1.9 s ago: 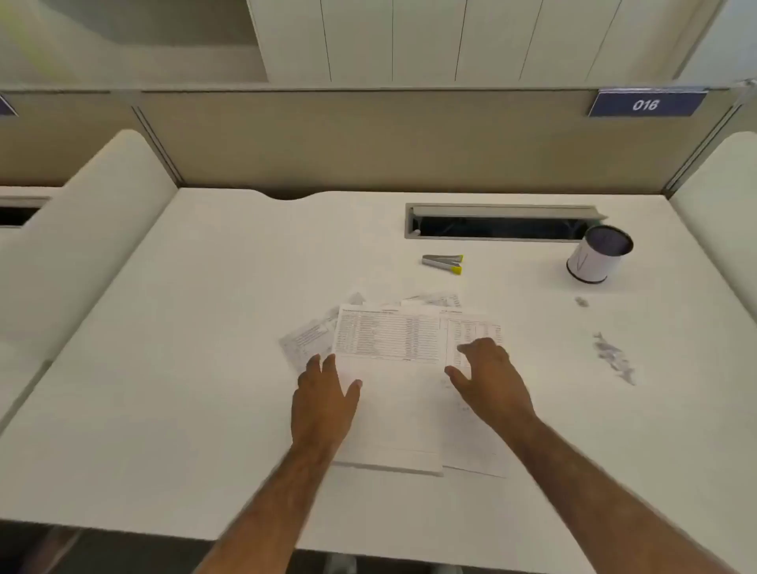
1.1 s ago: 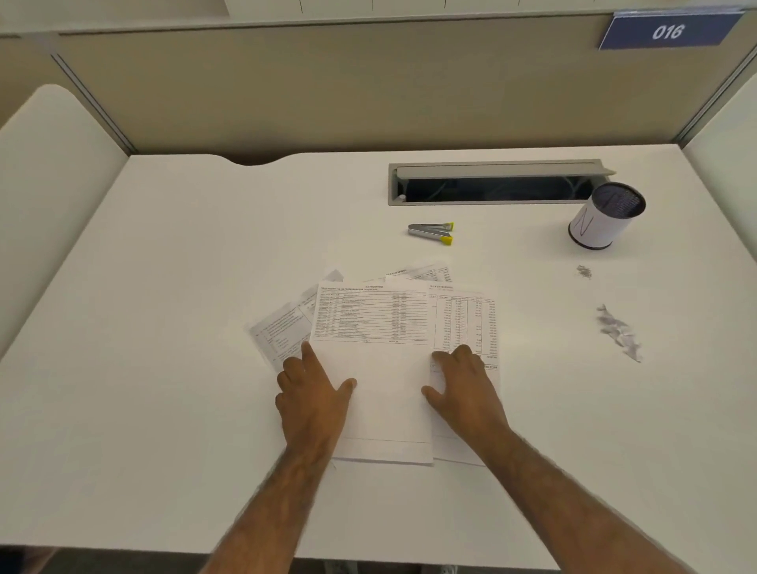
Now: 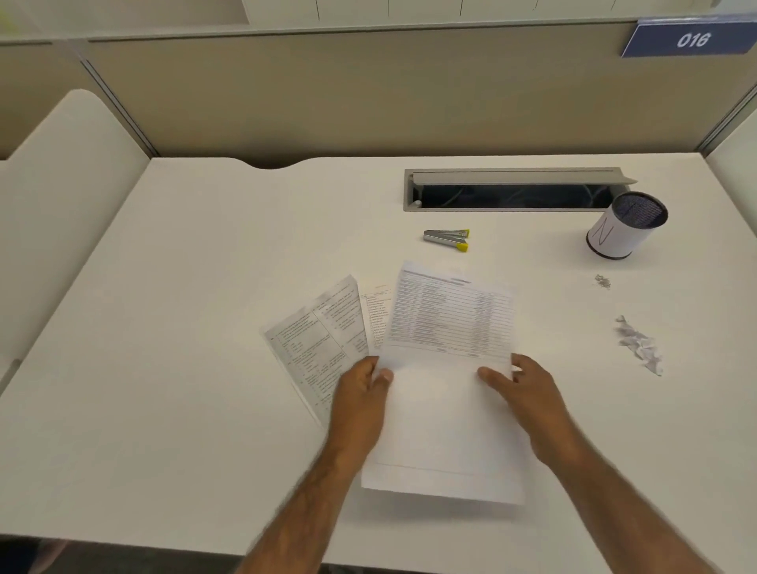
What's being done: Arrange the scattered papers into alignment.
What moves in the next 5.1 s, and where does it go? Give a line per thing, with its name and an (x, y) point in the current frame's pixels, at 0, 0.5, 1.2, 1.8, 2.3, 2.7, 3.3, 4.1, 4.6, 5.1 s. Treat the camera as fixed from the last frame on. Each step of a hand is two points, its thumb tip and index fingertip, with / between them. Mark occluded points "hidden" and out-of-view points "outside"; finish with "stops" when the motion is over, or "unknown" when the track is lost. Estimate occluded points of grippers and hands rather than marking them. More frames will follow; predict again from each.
stack of printed white papers: (447, 379) (469, 395) (464, 387) (485, 285) (460, 333) (431, 337) (424, 351) (429, 350) (438, 323) (445, 329)
left hand: (386, 370)/(395, 358) (415, 388)/(400, 363) (409, 381)/(383, 348) (405, 284)/(409, 259) (417, 333)/(408, 321) (382, 331)/(381, 331) (375, 348)/(371, 345) (376, 350)/(369, 345) (382, 321)/(387, 306) (407, 329)/(394, 315)
right hand: (481, 369)/(493, 360) (526, 371)/(524, 380) (500, 370)/(488, 365) (534, 306)/(532, 280) (508, 351)/(495, 321) (485, 332)/(488, 338) (464, 340)/(477, 333) (461, 330)/(464, 341) (500, 330)/(491, 316) (499, 335)/(492, 306)

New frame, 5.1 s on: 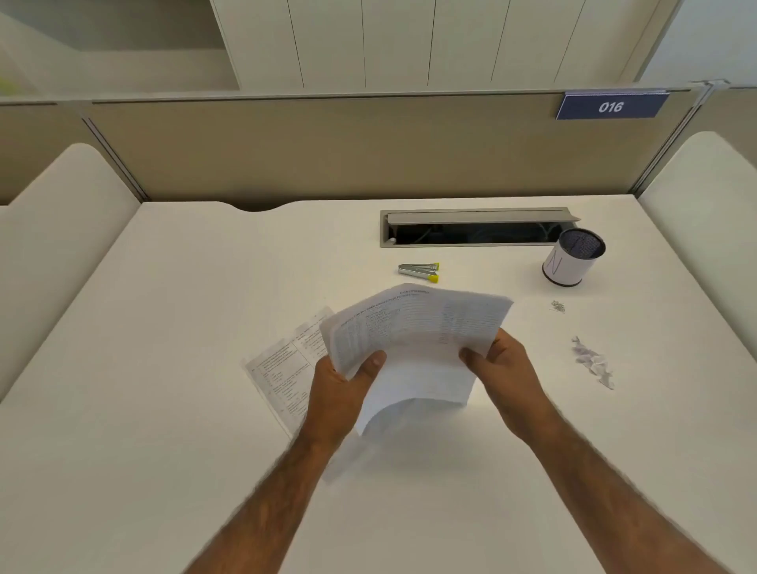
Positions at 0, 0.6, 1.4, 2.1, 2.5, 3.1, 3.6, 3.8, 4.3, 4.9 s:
stack of printed white papers: (414, 349) (373, 338) (332, 395) (341, 397) (374, 368) (403, 320) (403, 328) (404, 331) (404, 332) (389, 288)
left hand: (379, 350)/(369, 338) (339, 350)/(338, 343) (290, 408)/(277, 394) (296, 406)/(286, 386) (315, 361)/(320, 362) (368, 310)/(361, 307) (366, 317)/(361, 310) (370, 331)/(361, 317) (357, 312)/(362, 306) (310, 298)/(320, 280)
right hand: (462, 354)/(454, 327) (441, 352)/(436, 354) (383, 360)/(384, 362) (386, 379)/(386, 378) (427, 366)/(416, 361) (444, 326)/(434, 303) (450, 333)/(435, 312) (447, 340)/(434, 318) (455, 337)/(439, 323) (456, 344)/(448, 327)

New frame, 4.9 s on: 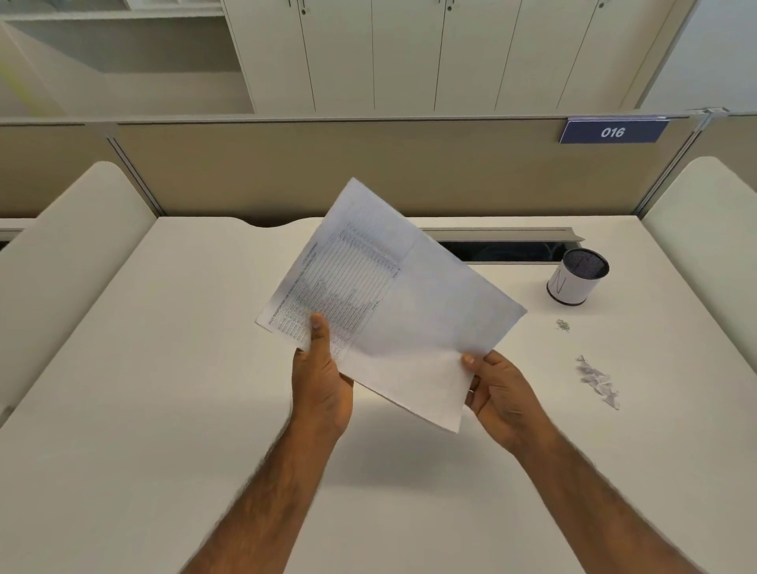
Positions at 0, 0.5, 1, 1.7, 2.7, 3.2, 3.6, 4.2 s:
stack of printed white papers: (396, 305) (421, 333) (423, 375) (422, 366) (423, 357) (412, 351) (416, 309) (410, 343)
left hand: (320, 313)/(330, 296) (351, 329)/(356, 323) (363, 377)/(358, 363) (362, 374)/(358, 363) (360, 361)/(355, 350) (351, 357)/(352, 355) (347, 321)/(353, 311) (345, 353)/(342, 346)
right hand: (461, 361)/(453, 344) (504, 345)/(497, 328) (483, 372)/(480, 350) (485, 375)/(480, 353) (484, 373)/(475, 366) (483, 369)/(473, 361) (493, 314)/(479, 303) (474, 362)/(464, 348)

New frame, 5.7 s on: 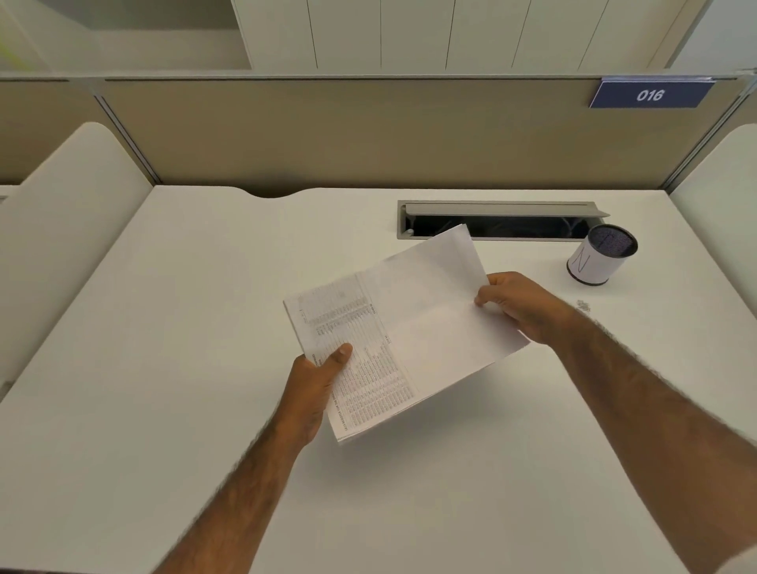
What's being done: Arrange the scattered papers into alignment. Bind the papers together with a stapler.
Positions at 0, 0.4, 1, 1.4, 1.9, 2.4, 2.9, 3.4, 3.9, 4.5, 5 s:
stack of printed white papers: (405, 331) (328, 328) (340, 294) (351, 274) (393, 253) (395, 241) (390, 225) (391, 224) (393, 231) (411, 237) (415, 241)
small silver stapler with yellow tips: (438, 264) (438, 264) (443, 264) (461, 297) (425, 351) (414, 369) (395, 388) (392, 378) (396, 371) (390, 383) (393, 384)
left hand: (349, 348)/(352, 340) (288, 350)/(290, 339) (296, 312)/(299, 303) (310, 295)/(310, 286) (345, 279)/(343, 272) (344, 281)/(342, 270) (336, 270)/(335, 256) (335, 264)/(338, 254) (337, 263)/(344, 260) (355, 273)/(360, 267) (362, 275)/(367, 272)
right hand: (475, 300)/(467, 299) (463, 286)/(469, 286) (449, 276)/(458, 266) (464, 288)/(466, 287) (388, 342)/(389, 343) (375, 355)/(383, 345) (403, 340)/(372, 370) (405, 332)/(369, 357) (409, 325)/(372, 348) (382, 330)/(362, 360) (382, 337)/(371, 368)

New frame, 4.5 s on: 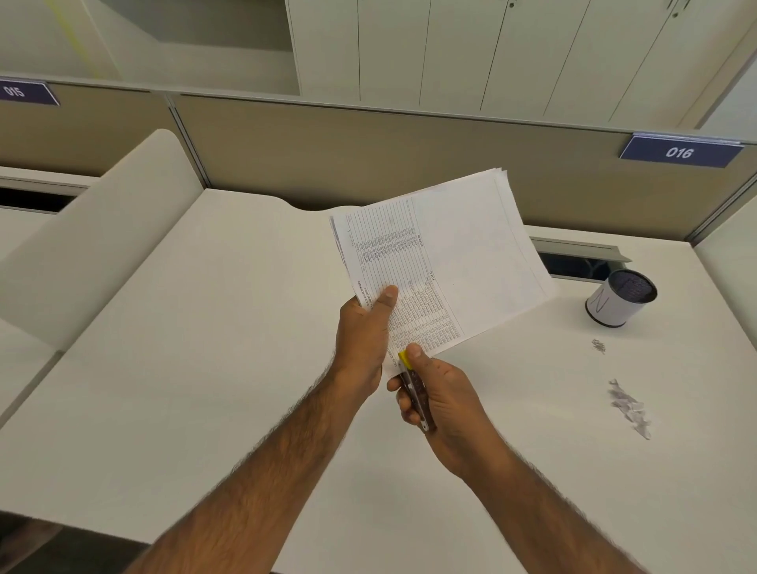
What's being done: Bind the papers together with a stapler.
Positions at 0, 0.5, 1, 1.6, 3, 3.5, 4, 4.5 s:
stack of printed white papers: (444, 263) (447, 267) (443, 261) (433, 257) (376, 327) (391, 322) (452, 342) (476, 354)
small silver stapler with yellow tips: (415, 391) (418, 391) (410, 377) (418, 374) (480, 293) (486, 298) stops
left hand: (389, 289)/(395, 284) (395, 292)/(400, 289) (387, 286)/(390, 284) (382, 284)/(383, 277) (324, 336)/(332, 331) (337, 329)/(345, 322) (388, 344)/(386, 328) (366, 348)/(372, 348)
right hand: (411, 343)/(390, 368) (411, 349)/(396, 376) (390, 373)/(388, 363) (403, 375)/(414, 364) (480, 300)/(477, 289) (477, 278)/(476, 286) (502, 357)/(506, 334) (524, 386)/(524, 373)

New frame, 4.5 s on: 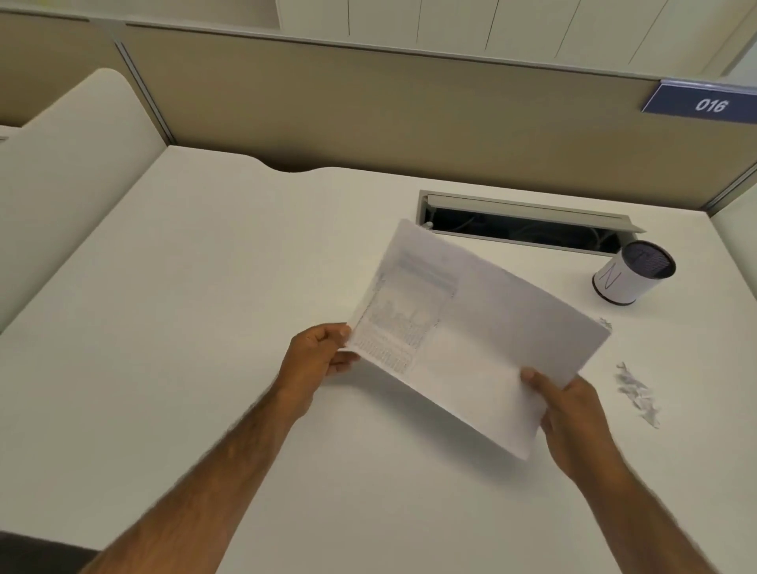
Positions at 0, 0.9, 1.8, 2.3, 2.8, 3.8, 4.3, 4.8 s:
stack of printed white papers: (473, 337) (411, 444) (411, 459) stops
small silver stapler with yellow tips: (484, 272) (484, 272) (484, 272) (478, 266) (429, 334) (403, 347) (408, 351) (435, 343)
left hand: (347, 329)/(354, 329) (368, 355)/(378, 355) (383, 396)/(382, 360) (390, 398)/(385, 360) stops
right hand: (526, 373)/(526, 358) outside (448, 467)/(452, 483) (477, 273)/(467, 249) (438, 325)/(442, 328) (397, 347)/(401, 344) (401, 342)/(406, 345) (431, 339)/(434, 337)

